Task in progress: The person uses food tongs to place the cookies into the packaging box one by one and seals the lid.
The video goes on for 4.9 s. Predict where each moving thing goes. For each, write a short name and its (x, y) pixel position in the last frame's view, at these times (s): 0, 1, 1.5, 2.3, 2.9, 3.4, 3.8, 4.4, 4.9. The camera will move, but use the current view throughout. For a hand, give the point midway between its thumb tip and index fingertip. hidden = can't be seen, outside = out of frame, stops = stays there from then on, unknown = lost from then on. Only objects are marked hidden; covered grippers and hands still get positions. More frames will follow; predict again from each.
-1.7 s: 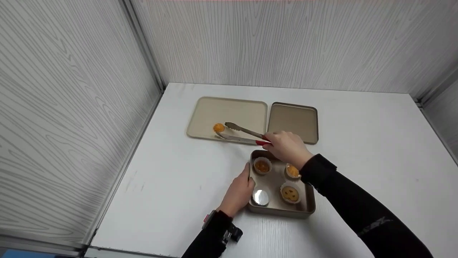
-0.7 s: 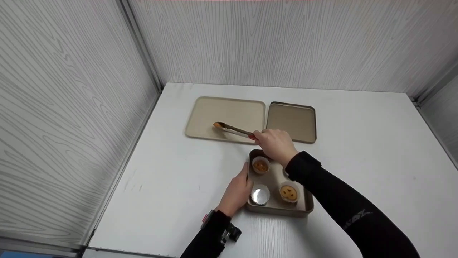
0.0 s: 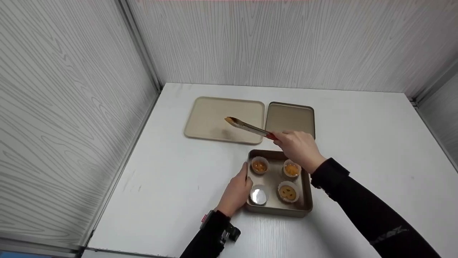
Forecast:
metal tongs with red handles: (266, 134) (299, 139) (314, 155) (316, 190) (312, 193) (311, 192) (311, 193) (314, 191) (331, 178)
round yellow cookie: (229, 120) (256, 117) (263, 134) (262, 185) (261, 189) (260, 190) stops
right hand: (271, 136) (309, 144) (330, 160) (337, 190) (331, 193) (328, 192) (327, 193) (331, 191) (353, 182)

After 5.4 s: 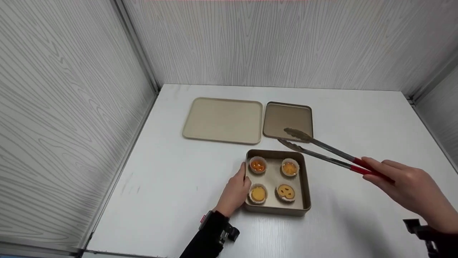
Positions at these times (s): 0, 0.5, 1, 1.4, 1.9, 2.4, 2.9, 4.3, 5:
metal tongs with red handles: (341, 158) (352, 140) (358, 137) (360, 143) (361, 145) (358, 146) (356, 149) stops
right hand: (362, 167) (364, 154) (366, 151) (368, 156) (365, 157) (361, 158) (354, 166) (311, 139) (295, 140)

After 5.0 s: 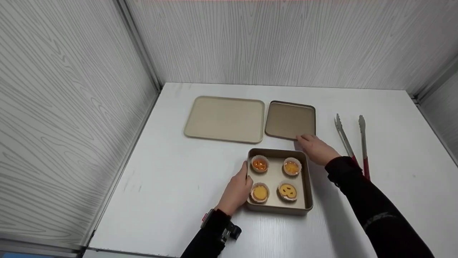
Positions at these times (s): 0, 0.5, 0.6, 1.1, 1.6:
square gold tin lid: (291, 120) (295, 126) (296, 127) (299, 119) (306, 115)
right hand: (297, 139) (304, 146) (306, 145) (315, 131) (328, 128)

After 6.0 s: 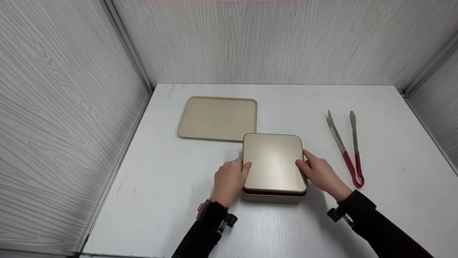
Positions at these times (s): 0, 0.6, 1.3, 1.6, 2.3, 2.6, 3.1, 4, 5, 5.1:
square gold tin lid: (274, 162) (274, 165) (275, 167) (275, 168) stops
left hand: (243, 165) (244, 164) (243, 161) (244, 162) (244, 163) (245, 163) (240, 160) (246, 157) (248, 159) (252, 156)
right hand: (295, 151) (296, 154) (298, 155) (298, 157) (299, 159) (299, 160) (300, 158) (288, 164) (293, 167) (294, 161)

